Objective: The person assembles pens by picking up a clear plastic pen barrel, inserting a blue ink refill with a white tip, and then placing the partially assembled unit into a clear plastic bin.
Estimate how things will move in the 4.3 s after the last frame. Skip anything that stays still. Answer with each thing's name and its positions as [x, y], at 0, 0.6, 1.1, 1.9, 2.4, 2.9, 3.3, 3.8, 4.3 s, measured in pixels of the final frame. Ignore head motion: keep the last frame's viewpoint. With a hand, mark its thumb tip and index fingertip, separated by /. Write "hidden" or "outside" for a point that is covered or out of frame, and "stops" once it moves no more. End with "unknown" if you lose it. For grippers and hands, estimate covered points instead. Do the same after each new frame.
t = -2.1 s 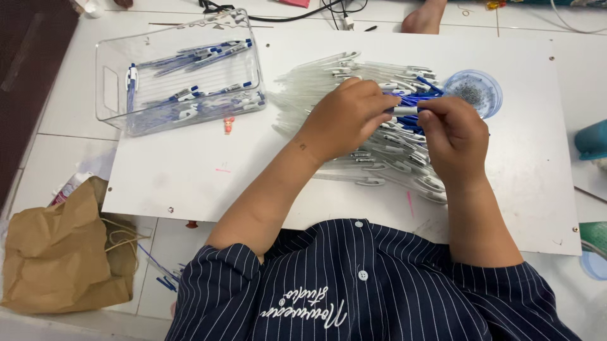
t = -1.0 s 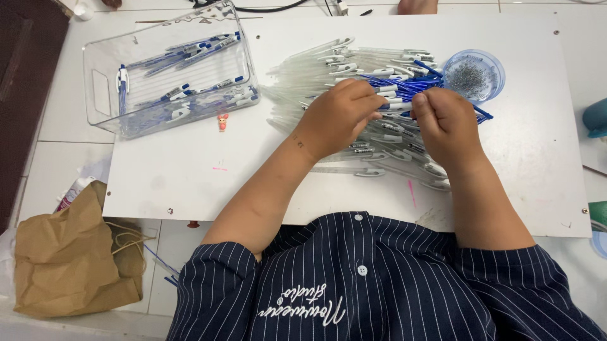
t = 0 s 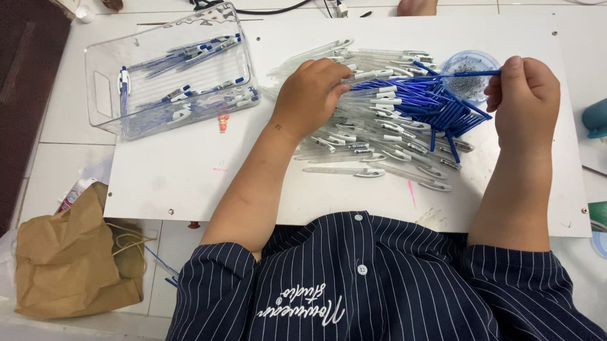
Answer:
clear pen barrel with white clip: [345, 81] [350, 84] [371, 88] [370, 91] [371, 91] [371, 90] [368, 77] [359, 85] [358, 83]
blue pen plunger: [477, 73] [441, 83] hidden hidden hidden hidden hidden hidden hidden
blue ink refill: [417, 78] [399, 83] [406, 84] [418, 86] [397, 70] [397, 70] [402, 66] [418, 80] hidden
left hand: [344, 87]/[349, 77] [351, 89]/[356, 77] [373, 95]/[374, 91] [369, 97]/[368, 98] [369, 96]/[367, 100] [369, 97]/[369, 96] [355, 84]/[366, 84] [349, 88]/[360, 88] [353, 88]/[356, 87]
right hand: [514, 62]/[499, 86] [461, 75]/[452, 91] [444, 93]/[441, 96] [470, 78]/[458, 100] [469, 78]/[470, 90] [445, 60]/[429, 42] [448, 65]/[441, 59] [459, 90]/[456, 76] [455, 106]/[437, 99]

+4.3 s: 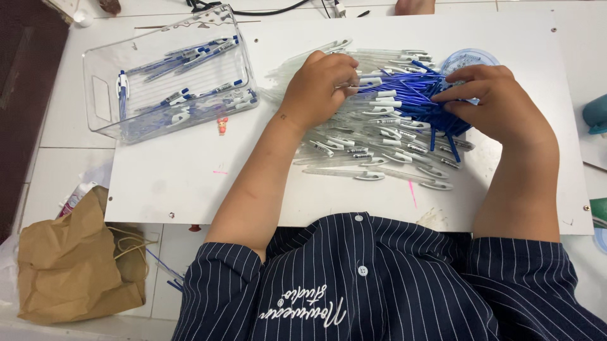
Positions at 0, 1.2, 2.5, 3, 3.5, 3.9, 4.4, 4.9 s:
clear pen barrel with white clip: [355, 84] [375, 83] hidden hidden hidden hidden hidden hidden
clear pen barrel with white clip: hidden hidden hidden hidden [369, 97] [373, 96] [364, 92] [357, 91]
blue pen plunger: hidden hidden hidden hidden [400, 95] [406, 93] [429, 80] [450, 88]
left hand: [350, 90]/[353, 88] [352, 73]/[381, 72] [275, 57]/[270, 38] [201, 74]/[206, 71] [372, 106]/[372, 94] [375, 108]/[377, 88] [368, 102]/[366, 88] [355, 97]/[361, 86]
right hand: [452, 105]/[434, 99] [406, 91]/[394, 89] [498, 63]/[496, 64] [497, 62]/[496, 61] [407, 90]/[402, 92] [410, 89]/[412, 94] [436, 68]/[433, 85] [467, 76]/[464, 79]

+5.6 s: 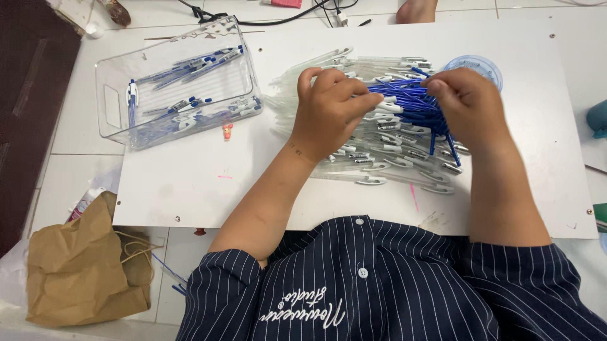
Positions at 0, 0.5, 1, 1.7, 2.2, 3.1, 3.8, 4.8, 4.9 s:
clear pen barrel with white clip: [374, 100] [384, 103] [348, 77] [347, 85] [373, 98] [331, 93] hidden hidden hidden
clear pen barrel with white clip: hidden hidden hidden hidden hidden hidden [191, 93] [377, 106] [377, 106]
blue pen plunger: hidden hidden hidden hidden hidden hidden [210, 84] [406, 98] [406, 99]
left hand: [365, 100]/[378, 102] [373, 91]/[390, 98] [334, 78]/[351, 74] [347, 88]/[347, 87] [374, 100]/[373, 109] [348, 92]/[340, 78] [200, 102]/[202, 91] [365, 117]/[389, 91] [359, 117]/[387, 98]
right hand: [434, 84]/[425, 84] [409, 87]/[393, 103] [422, 92]/[422, 101] [419, 85]/[417, 91] [381, 111]/[383, 96] [482, 72]/[487, 72] [480, 76]/[483, 72] [414, 95]/[410, 101] [412, 95]/[410, 106]

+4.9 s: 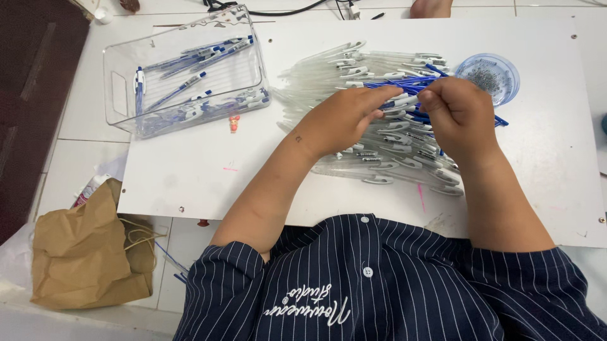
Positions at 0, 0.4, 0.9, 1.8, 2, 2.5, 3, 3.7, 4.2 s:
clear pen barrel with white clip: [389, 103] [372, 93] [365, 90] [341, 88] [342, 77] [347, 79] [381, 102] [376, 112] hidden
blue pen plunger: [419, 98] [466, 69] [466, 93] hidden hidden hidden hidden hidden hidden
left hand: [369, 114]/[399, 95] [363, 101]/[389, 84] [359, 95]/[379, 80] [346, 86]/[361, 73] [341, 82]/[353, 69] [351, 86]/[354, 82] [381, 108]/[389, 102] [378, 124]/[381, 105] [209, 65]/[219, 59]
right hand: [426, 93]/[423, 105] [502, 58]/[489, 80] [481, 86]/[473, 90] [474, 78]/[467, 74] [472, 78]/[465, 74] [459, 79]/[450, 77] [400, 102]/[396, 93] [499, 71]/[501, 68] [510, 65]/[511, 63]

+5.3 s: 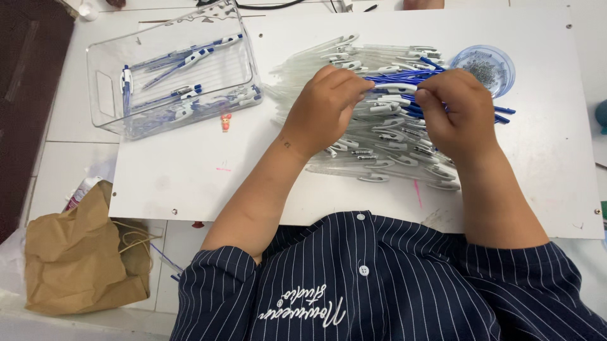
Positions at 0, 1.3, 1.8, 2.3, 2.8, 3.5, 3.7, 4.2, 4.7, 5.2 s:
clear pen barrel with white clip: [379, 88] [338, 71] [331, 64] [382, 84] [395, 88] [385, 85] [385, 82] [335, 90] hidden hidden
left hand: [358, 96]/[371, 87] [335, 82]/[346, 73] [329, 78]/[339, 69] [351, 83]/[373, 77] [377, 71]/[392, 79] [356, 81]/[379, 76] [353, 81]/[379, 73] [344, 99]/[354, 89] [265, 47]/[268, 34] [239, 60]/[220, 98]
right hand: [422, 92]/[421, 98] [475, 89]/[465, 77] [467, 77]/[465, 76] [433, 68]/[412, 75] [417, 78]/[419, 110] [431, 71]/[409, 87] [423, 86]/[413, 86] [486, 62]/[483, 60] [513, 51]/[509, 53] [510, 45]/[498, 57]

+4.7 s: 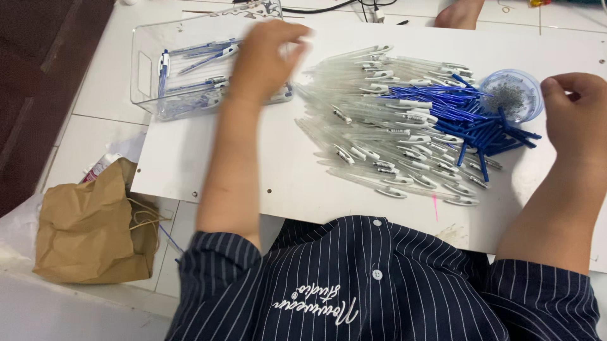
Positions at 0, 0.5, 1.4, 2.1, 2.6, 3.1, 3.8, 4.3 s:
clear pen barrel with white clip: hidden hidden [378, 60] [417, 98] [417, 93] [383, 68] [422, 100] [377, 63]
blue pen plunger: hidden hidden [398, 63] [453, 96] [463, 90] [501, 99] hidden hidden
blue ink refill: hidden hidden hidden hidden hidden [400, 65] [429, 103] [438, 95]
left hand: [306, 45]/[311, 33] [279, 54]/[252, 89] [390, 57]/[377, 71] [404, 104]/[414, 95] [394, 100]/[413, 89] [369, 75]/[378, 70] [387, 90]/[425, 92] [361, 66]/[393, 59]
right hand: [547, 81]/[542, 82] [546, 74]/[531, 84] [471, 88]/[477, 77] [456, 95]/[458, 89] [490, 84]/[479, 98] [529, 95]/[518, 92] [441, 111]/[431, 102] [475, 100]/[470, 97]

